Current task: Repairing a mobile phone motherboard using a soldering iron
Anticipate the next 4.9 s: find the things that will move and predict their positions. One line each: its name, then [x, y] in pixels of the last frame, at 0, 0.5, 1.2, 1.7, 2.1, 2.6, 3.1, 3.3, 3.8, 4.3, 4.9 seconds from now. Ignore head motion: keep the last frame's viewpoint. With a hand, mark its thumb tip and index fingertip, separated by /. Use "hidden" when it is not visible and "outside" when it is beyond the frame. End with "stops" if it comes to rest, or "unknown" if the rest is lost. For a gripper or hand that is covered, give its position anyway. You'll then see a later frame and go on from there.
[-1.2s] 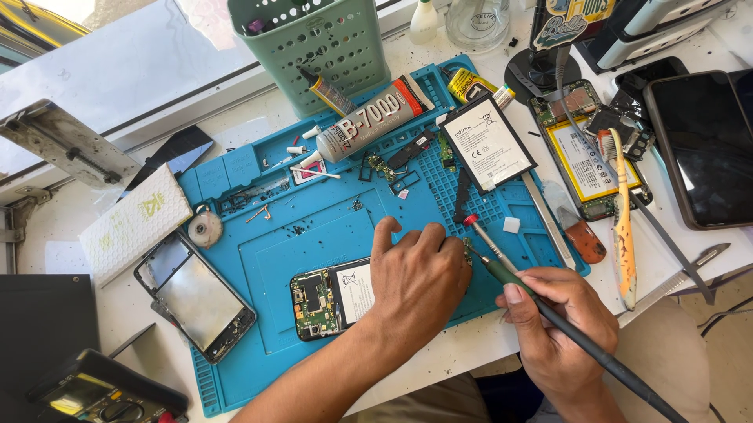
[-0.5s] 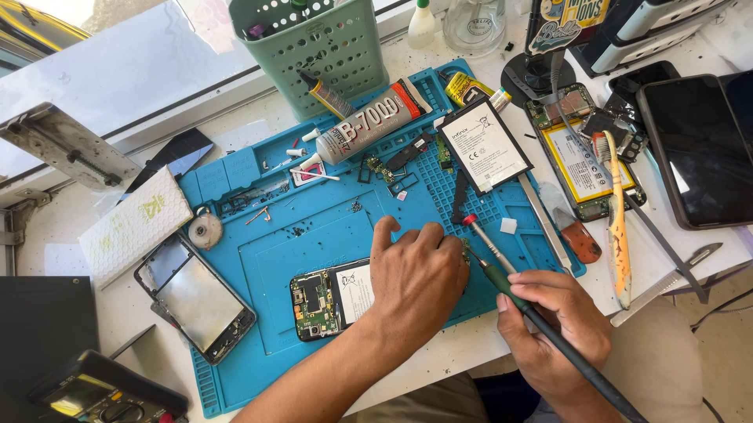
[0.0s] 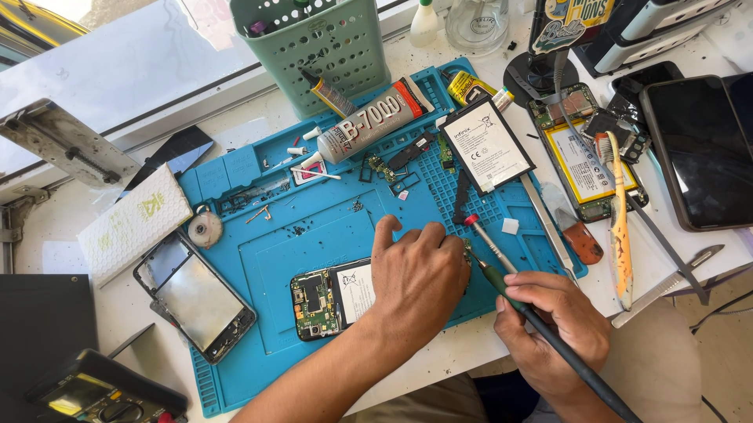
green-handled soldering iron: [524, 308] [528, 307] [543, 310] [551, 305] [574, 312] [581, 326] [577, 329] [574, 332] [586, 329] [568, 341] [572, 349]
small green circuit board: [467, 251] [472, 249] [475, 251] [469, 247] [472, 258] [479, 283] [470, 287] stops
left hand: [451, 248]/[446, 265] [448, 249]/[445, 273] [457, 245]/[446, 270] [474, 257]/[446, 262] [473, 270]/[450, 285] [477, 291]/[448, 309] [459, 289]/[432, 303] [457, 279]/[452, 281] [506, 320]/[503, 332] [528, 354]/[516, 365] [540, 358]/[534, 373]
right hand: [500, 298]/[511, 289] [505, 294]/[510, 288] [518, 297]/[532, 288] [529, 297]/[547, 287] [548, 303]/[570, 294] [558, 317]/[575, 308] [556, 323]/[574, 318] [554, 327]/[575, 322] [555, 343]/[565, 323] [545, 362]/[546, 340] [566, 368]/[546, 352]

